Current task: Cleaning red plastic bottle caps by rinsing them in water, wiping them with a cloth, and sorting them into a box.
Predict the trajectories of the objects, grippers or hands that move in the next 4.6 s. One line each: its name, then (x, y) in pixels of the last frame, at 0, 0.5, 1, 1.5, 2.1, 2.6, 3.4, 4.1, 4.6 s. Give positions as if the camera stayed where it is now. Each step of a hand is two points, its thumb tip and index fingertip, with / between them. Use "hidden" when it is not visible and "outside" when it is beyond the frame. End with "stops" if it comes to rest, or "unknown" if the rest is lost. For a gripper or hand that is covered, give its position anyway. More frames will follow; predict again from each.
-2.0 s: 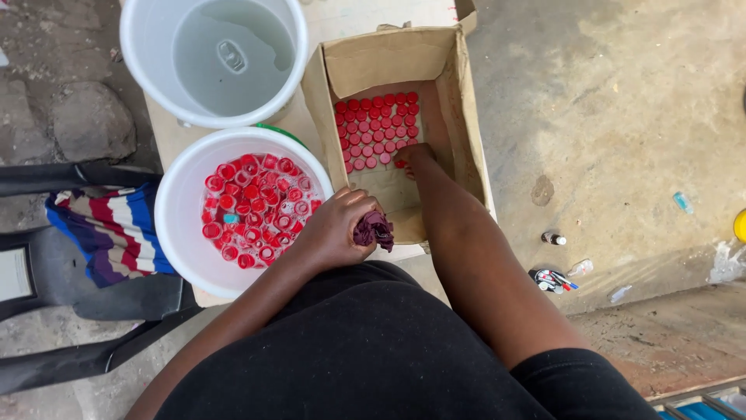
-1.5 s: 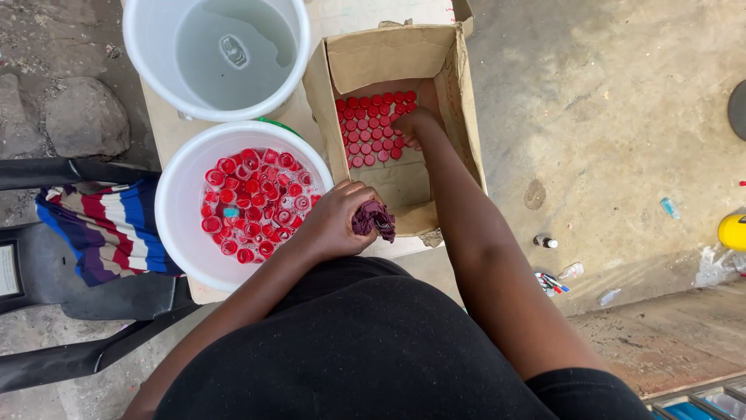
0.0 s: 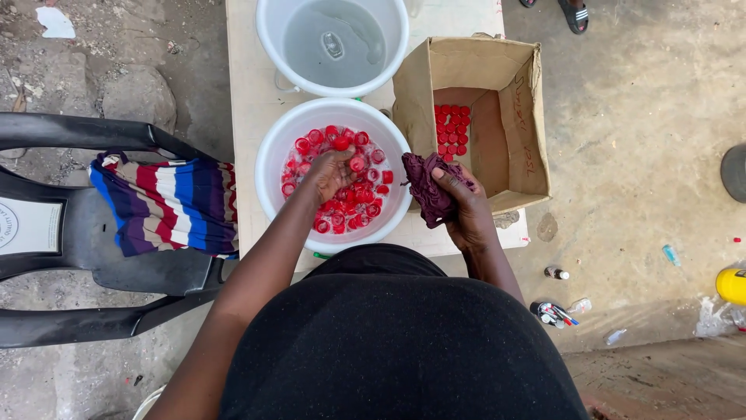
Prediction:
dark purple cloth: (429, 187) (367, 188) (376, 180) (378, 181) (388, 184) (392, 179) (397, 193) (403, 191) (396, 209)
red bottle cap: (357, 163) hidden hidden hidden (362, 177) (373, 154) (374, 163) (375, 155) (392, 175)
left hand: (356, 149)/(352, 153) (364, 177)/(364, 169) (360, 183)/(360, 175) (364, 185)/(363, 160) (373, 189)/(369, 160) (372, 157)/(380, 144) (376, 170)/(375, 161) (372, 159)/(391, 144) (396, 177)/(398, 166)
right hand: (433, 171)/(439, 171) (359, 192)/(362, 173) (378, 173)/(375, 172) (362, 174)/(369, 169) (381, 163)/(385, 168) (383, 164)/(386, 156) (377, 189)/(388, 182) (423, 158)/(400, 152) (382, 186)/(391, 155)

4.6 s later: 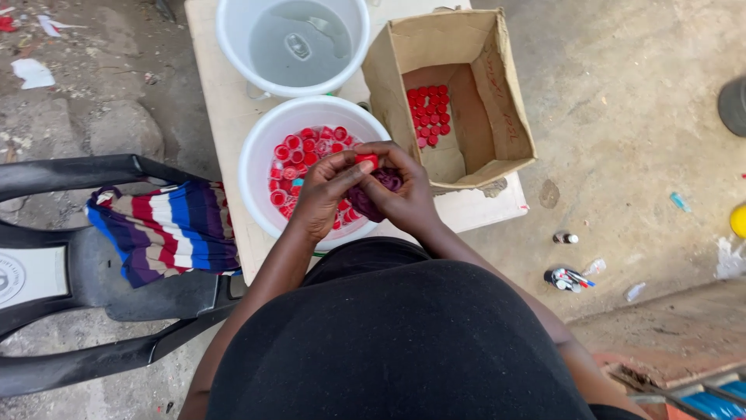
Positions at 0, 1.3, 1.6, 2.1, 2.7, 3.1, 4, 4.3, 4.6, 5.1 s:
dark purple cloth: (373, 194) (334, 176) (324, 184) (337, 163) (330, 169) (318, 165) (299, 198) (310, 190) (306, 161) (421, 113)
red bottle cap: (366, 162) hidden hidden hidden hidden (452, 134) stops
left hand: (370, 164)/(372, 153) (346, 161)/(335, 163) (326, 166)/(319, 170) (341, 144)/(335, 146) (335, 150)/(329, 153) (311, 144)/(314, 151) (286, 180)/(293, 185) (301, 172)/(303, 175) (283, 149)/(288, 141) (347, 158)/(343, 150)
right hand: (356, 174)/(358, 141) (442, 144)/(444, 137) (433, 138)/(447, 122) (436, 142)/(439, 146) (439, 126)/(442, 132) (436, 87)/(431, 85) (443, 111)/(444, 125) (433, 116)/(443, 123) (437, 56)/(434, 63) (412, 109)/(407, 98)

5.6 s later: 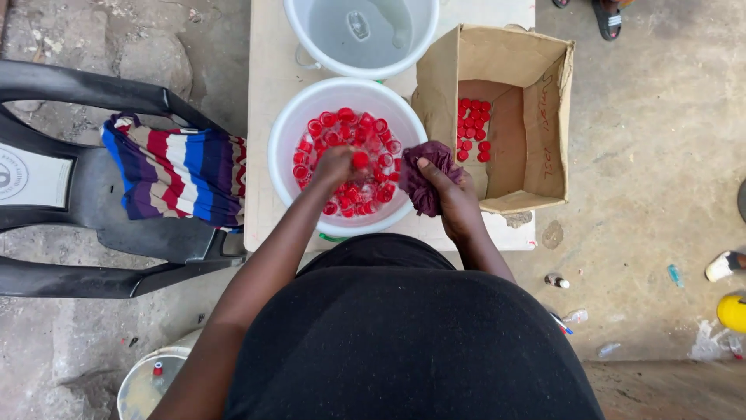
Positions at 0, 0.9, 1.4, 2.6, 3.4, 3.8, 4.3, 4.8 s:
dark purple cloth: (428, 176) (403, 167) (398, 176) (404, 177) (398, 179) (420, 184) (426, 175) (391, 162)
red bottle cap: (360, 160) (378, 156) hidden (380, 139) (388, 138) (399, 148) (409, 152) (469, 124)
left hand: (352, 149)/(360, 149) (381, 158)/(383, 138) (391, 184)/(400, 144) (369, 140)/(375, 131) (387, 148)/(388, 120) (393, 155)/(401, 129) (409, 152)/(405, 143) (405, 154)/(402, 144)
right hand: (417, 159)/(420, 158) (399, 145)/(395, 141) (394, 160)/(397, 169) (390, 157)/(397, 150) (388, 175)/(390, 140) (421, 177)/(400, 145) (389, 172)/(398, 137) (458, 126)/(472, 105)

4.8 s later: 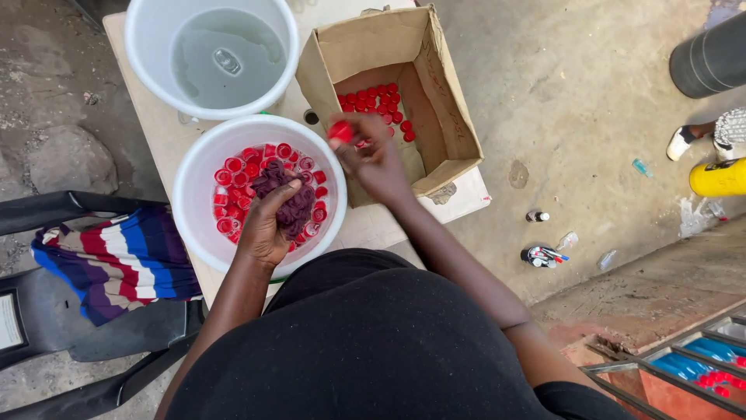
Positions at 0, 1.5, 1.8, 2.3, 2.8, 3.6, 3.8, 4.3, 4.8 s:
dark purple cloth: (286, 197) (280, 192) (256, 190) (313, 168) (328, 201) (285, 202) (292, 208) (287, 207) (298, 188)
red bottle cap: (340, 133) (408, 125) hidden hidden hidden hidden hidden hidden hidden
red bottle cap: hidden hidden hidden hidden (296, 192) (250, 188) (257, 187) (243, 189) (270, 192)
left hand: (295, 185)/(291, 175) (274, 172)/(266, 171) (224, 169)/(230, 158) (251, 164)/(239, 148) (277, 180)/(282, 182) (267, 199)/(248, 170) (270, 200)/(254, 169) (263, 189)/(230, 169) (268, 208)/(248, 163)
right hand: (330, 140)/(335, 114) (404, 125)/(405, 139) (390, 80)/(399, 88) (315, 154)/(308, 135) (329, 177)/(328, 169) (273, 218)/(256, 183) (278, 217)/(263, 185) (282, 185)/(269, 169) (289, 178)/(285, 149)

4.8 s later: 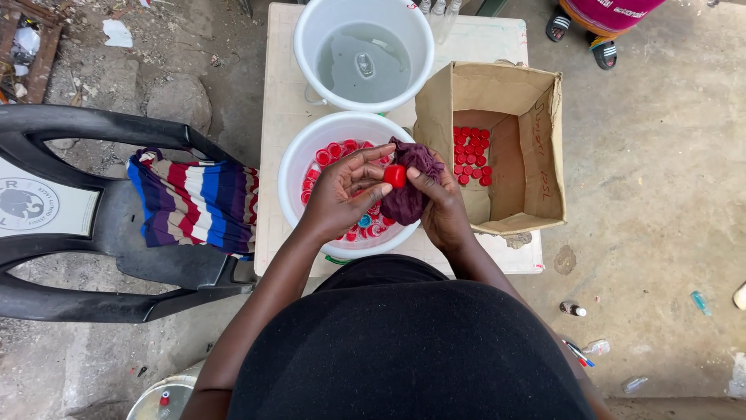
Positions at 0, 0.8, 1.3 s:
red bottle cap: (395, 176) (400, 187) (386, 159)
left hand: (388, 188)/(389, 146) (399, 193)/(389, 151) (376, 170)/(373, 155)
right hand: (410, 171)/(414, 147) (404, 158)/(401, 169) (395, 171)/(406, 163)

